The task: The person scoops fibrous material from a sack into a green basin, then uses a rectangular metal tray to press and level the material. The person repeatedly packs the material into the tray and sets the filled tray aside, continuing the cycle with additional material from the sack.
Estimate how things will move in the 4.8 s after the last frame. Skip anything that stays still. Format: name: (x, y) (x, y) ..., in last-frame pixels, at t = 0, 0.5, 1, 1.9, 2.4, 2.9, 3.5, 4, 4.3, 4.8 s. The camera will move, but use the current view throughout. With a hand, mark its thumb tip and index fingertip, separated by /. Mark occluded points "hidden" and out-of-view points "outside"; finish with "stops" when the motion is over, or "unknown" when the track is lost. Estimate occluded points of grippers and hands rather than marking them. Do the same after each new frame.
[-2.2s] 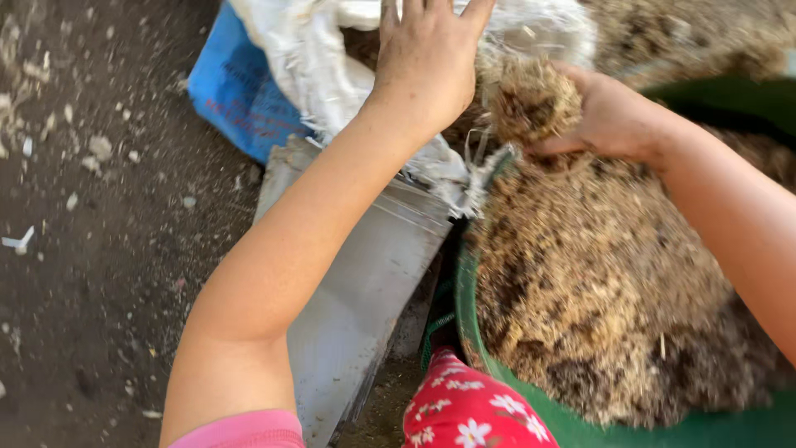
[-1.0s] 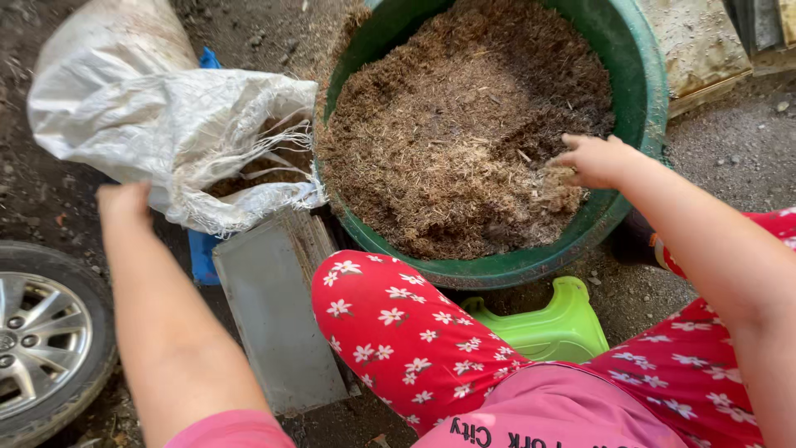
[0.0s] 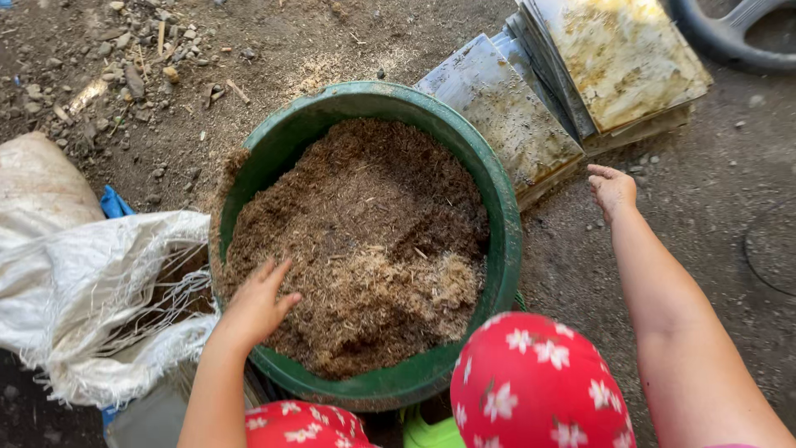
stained rectangular metal sheet: (500, 115) (502, 114) (502, 113) (506, 120) (506, 122) (512, 130) (561, 157) (598, 121) (530, 95) (342, 207)
left hand: (299, 295)/(285, 257) (307, 311)/(304, 269) (305, 316)/(301, 276) (306, 319)/(302, 278) (308, 318)/(303, 276) (306, 317)/(302, 277) (307, 313)/(302, 274) (320, 304)/(311, 264) (305, 293)/(296, 257) (260, 279)/(239, 252)
right hand: (583, 169)/(581, 155) (569, 159)/(593, 158) (567, 160)/(594, 157) (599, 151)/(588, 167) (601, 160)/(590, 169) (600, 157)/(596, 162) (617, 206)/(618, 207) (700, 196)/(695, 186) (626, 152)/(619, 140) (367, 147)/(369, 129)

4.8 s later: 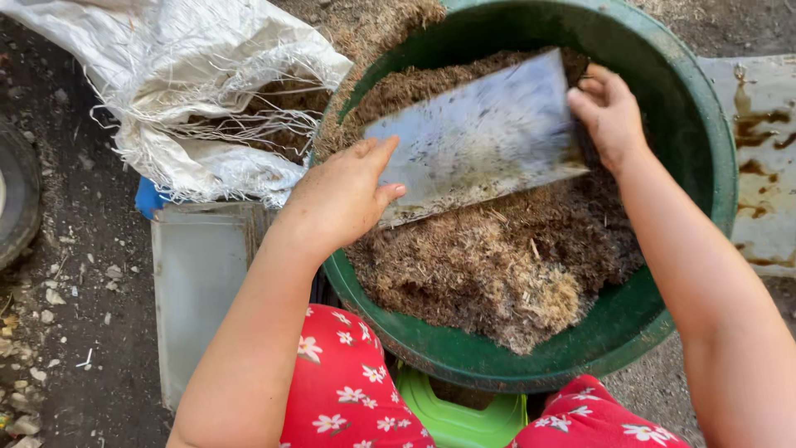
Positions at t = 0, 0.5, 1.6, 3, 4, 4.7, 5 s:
stained rectangular metal sheet: (479, 137) (467, 146) (462, 153) hidden (654, 111) stops
stained rectangular metal sheet: hidden hidden hidden (458, 155) (471, 157) (476, 160) (467, 172)
left hand: (397, 187)/(388, 138) (386, 196)/(377, 181) (370, 206)/(365, 197) (379, 200)/(366, 177) (398, 211)/(388, 198) (398, 221)/(393, 224) (404, 225)/(387, 231)
right hand: (575, 97)/(589, 75) (598, 182)/(596, 167) (579, 181)/(579, 181) unknown

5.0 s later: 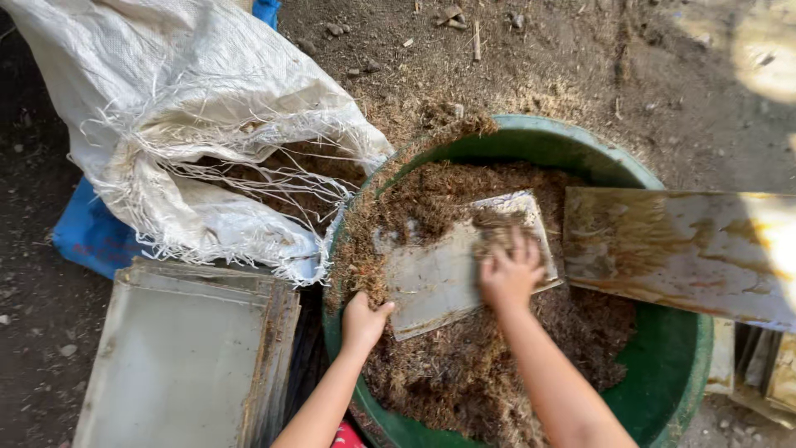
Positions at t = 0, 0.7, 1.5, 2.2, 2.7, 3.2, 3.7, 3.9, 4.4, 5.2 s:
stained rectangular metal sheet: (463, 261) (467, 266) (470, 257) (475, 259) (480, 257) (484, 259) (488, 259) (471, 262) stops
left hand: (391, 304)/(371, 307) (386, 309)/(374, 306) (388, 290)/(366, 295) (391, 294)/(363, 304) (411, 316)/(385, 289) (396, 327)/(388, 297) (388, 332)/(380, 308) (384, 334)/(367, 306) stops
right hand: (490, 261)/(491, 251) (445, 220)/(448, 195) (425, 306)/(439, 277) (525, 340)/(553, 334) (463, 342)/(494, 303) (405, 229)/(404, 216) (437, 242)/(433, 236) (527, 213)/(528, 204) (451, 303)/(440, 285) (514, 285)/(528, 264)

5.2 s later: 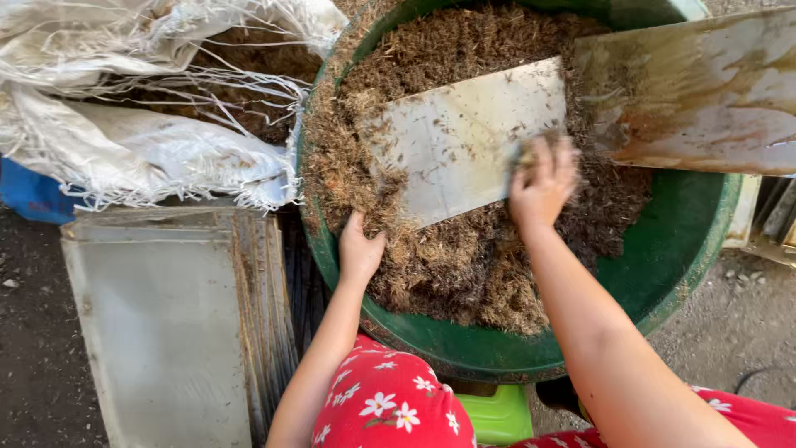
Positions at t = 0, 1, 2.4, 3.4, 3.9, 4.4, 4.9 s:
stained rectangular metal sheet: (466, 143) (470, 146) (438, 172) (466, 154) (461, 161) (455, 166) (458, 159)
left hand: (383, 232)/(361, 209) (397, 182)/(376, 171) (348, 224)/(328, 208) (392, 197)/(388, 185) (386, 202)/(380, 190) (374, 204)/(366, 195) (375, 194)/(371, 183)
right hand: (516, 164)/(530, 138) (556, 191)/(563, 159) (550, 251)/(562, 213) (415, 183)/(408, 157) (488, 157)/(504, 129) (491, 94)/(492, 69) (444, 178)/(460, 146)

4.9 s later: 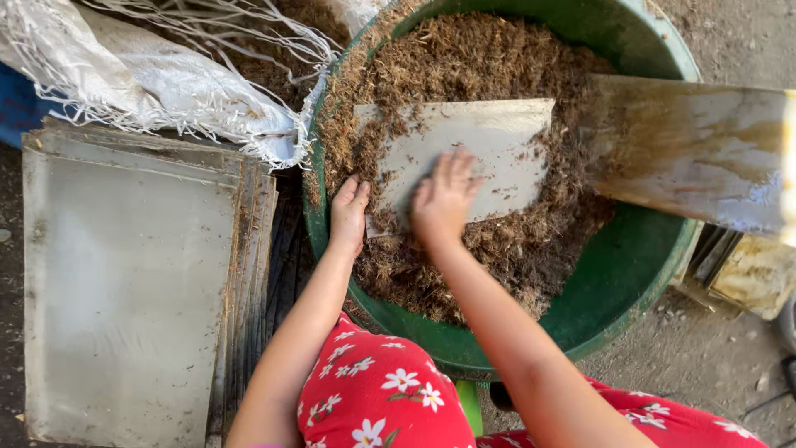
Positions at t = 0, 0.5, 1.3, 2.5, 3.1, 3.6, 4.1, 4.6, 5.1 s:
left hand: (367, 180)/(363, 168) (368, 183)/(364, 171) (375, 175)/(369, 163) (370, 182)/(371, 173) (339, 173)/(353, 177) (355, 187)/(351, 206) (368, 204)/(364, 213) (364, 176)/(346, 185) (364, 148)/(346, 146)
right hand: (438, 177)/(459, 150) (555, 192)/(580, 188) (501, 183)/(506, 172) (386, 116)/(403, 82) (517, 170)/(531, 146) (411, 102)/(418, 60) (542, 164)/(557, 146) (383, 204)/(399, 171) (488, 242)/(515, 229)

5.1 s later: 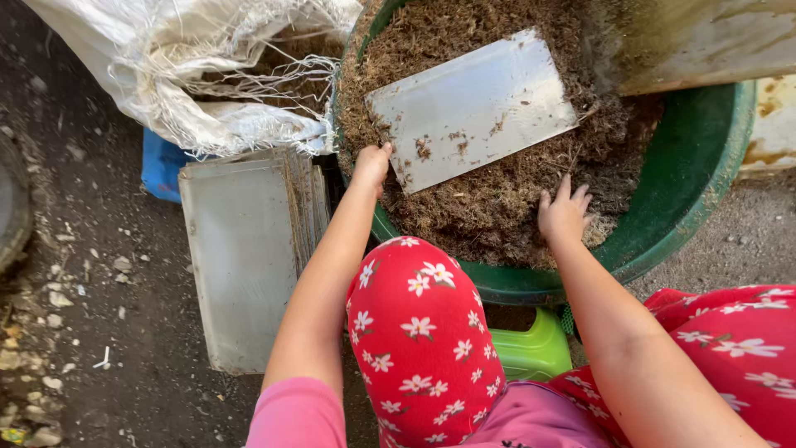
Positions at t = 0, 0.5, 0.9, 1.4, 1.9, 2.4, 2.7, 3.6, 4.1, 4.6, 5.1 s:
stained rectangular metal sheet: (703, 37) (703, 37) (703, 37) (703, 37) (703, 37) (703, 37) (703, 37) (488, 89) (491, 90) (472, 102) (477, 104)
stained rectangular metal sheet: (473, 112) (468, 59) (444, 22) (268, 47) (217, 237) (246, 260) stops
left hand: (394, 136)/(385, 143) (388, 59)/(382, 51) outside (153, 57)/(123, 37) (205, 322)/(218, 314) (233, 271)/(186, 264) (321, 190)/(294, 167) (399, 170)/(404, 159) (433, 163)/(420, 152) (419, 169)/(404, 152) (415, 177)/(407, 172)
right hand: (542, 187)/(570, 167) (529, 203)/(553, 187) (523, 201)/(543, 186) (518, 190)/(532, 177) (524, 194)/(539, 181) (598, 145)/(611, 138) (700, 91)/(712, 95) (506, 153)/(501, 138) (528, 206)/(583, 183) (502, 221)/(519, 185) (444, 141)/(439, 118)

